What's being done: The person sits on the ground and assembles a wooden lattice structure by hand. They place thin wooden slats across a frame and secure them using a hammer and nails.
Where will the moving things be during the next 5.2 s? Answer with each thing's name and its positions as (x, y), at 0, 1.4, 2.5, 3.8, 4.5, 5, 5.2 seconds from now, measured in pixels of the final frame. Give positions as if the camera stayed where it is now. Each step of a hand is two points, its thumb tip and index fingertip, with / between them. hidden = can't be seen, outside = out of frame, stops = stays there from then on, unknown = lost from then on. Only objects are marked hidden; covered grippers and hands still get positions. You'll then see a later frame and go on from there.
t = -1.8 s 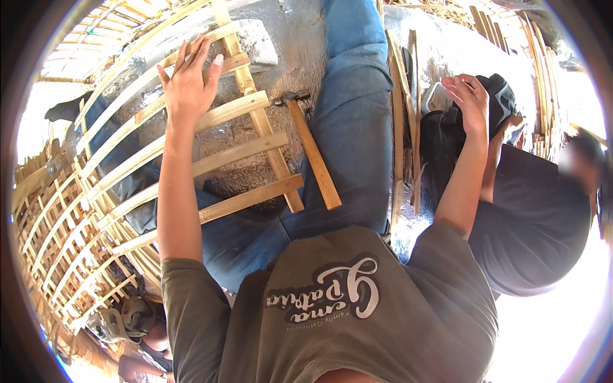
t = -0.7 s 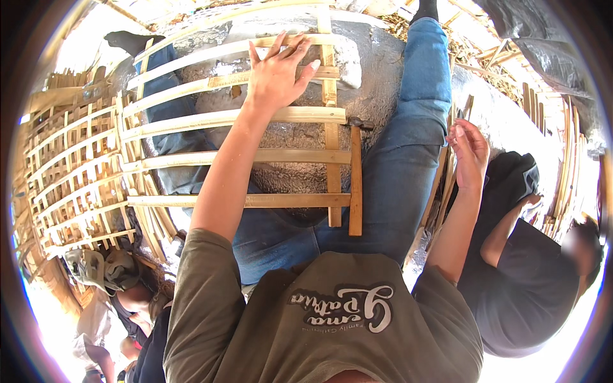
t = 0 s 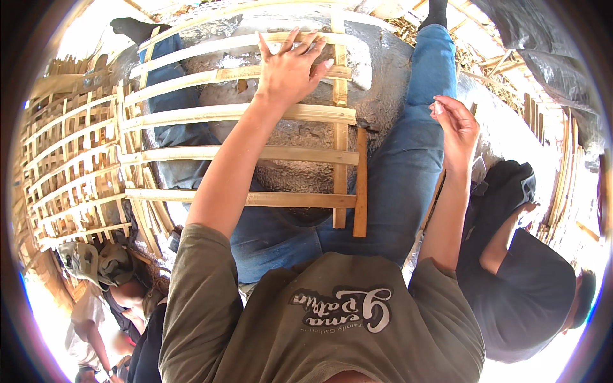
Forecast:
small metal nail: (434, 105) (344, 30) stops
right hand: (437, 106)/(436, 98) (347, 32)/(345, 26) (346, 34)/(347, 30) (345, 36)/(344, 31) (342, 38)/(344, 34) (342, 40)/(344, 34) (341, 43)/(344, 36)

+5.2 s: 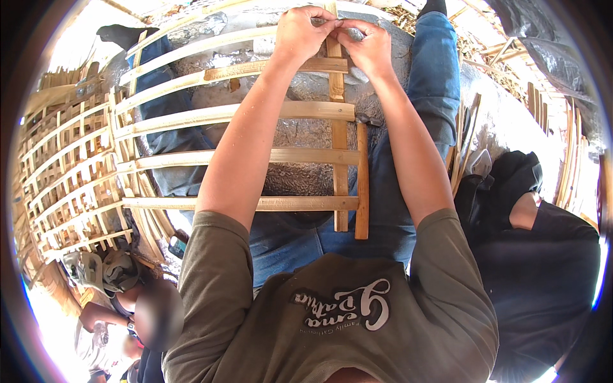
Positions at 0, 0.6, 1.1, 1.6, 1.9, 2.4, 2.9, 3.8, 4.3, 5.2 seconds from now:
wooden-handled hammer: (362, 177) (362, 177) (362, 177) (362, 177) (364, 177) (378, 170) (417, 153) (414, 141) (438, 109) (431, 76)
right hand: (337, 34)/(339, 26) (350, 32)/(356, 21) (399, 80)/(406, 67) (361, 227)/(378, 184) (360, 243)/(372, 193) (385, 225)/(393, 193) (428, 168)/(438, 169) (419, 146)/(417, 134) (445, 122)/(445, 109) (433, 97)/(432, 87)

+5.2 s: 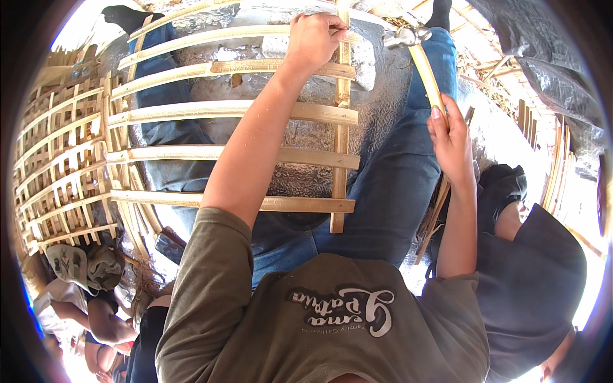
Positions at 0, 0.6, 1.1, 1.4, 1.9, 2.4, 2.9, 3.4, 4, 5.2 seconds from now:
wooden-handled hammer: (432, 90) (413, 65) (403, 62) (404, 60) (399, 61) (401, 59) (410, 53) (384, 35) (379, 34) (424, 45)
left hand: (344, 33)/(339, 29) (344, 32)/(339, 29) (345, 32)/(340, 30) (348, 32)/(341, 29) (350, 34)/(343, 30) (346, 33)/(340, 31) (342, 34)/(339, 32) (345, 35)/(340, 32) (331, 30)/(333, 19) (348, 71)/(331, 32)
right hand: (433, 110)/(432, 100) (412, 76)/(415, 56) (403, 73)/(406, 52) (404, 74)/(407, 52) (399, 71)/(403, 49) (403, 67)/(408, 47) (400, 59)/(408, 53) (351, 35)/(385, 33) (347, 37)/(384, 37) (416, 37)/(413, 41)

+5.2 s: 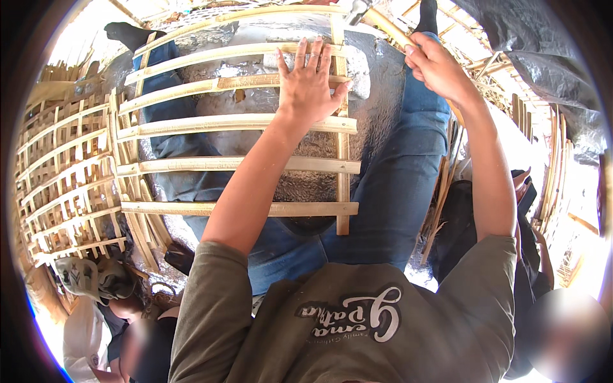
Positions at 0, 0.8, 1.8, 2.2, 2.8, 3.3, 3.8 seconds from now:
wooden-handled hammer: (414, 51) (404, 45) (402, 58) (406, 48) (397, 57) (403, 51) (399, 56)
right hand: (405, 45)/(403, 48) (396, 43)/(390, 30) (397, 48)/(390, 28) (403, 49)/(399, 34) (388, 55)/(391, 51) stops

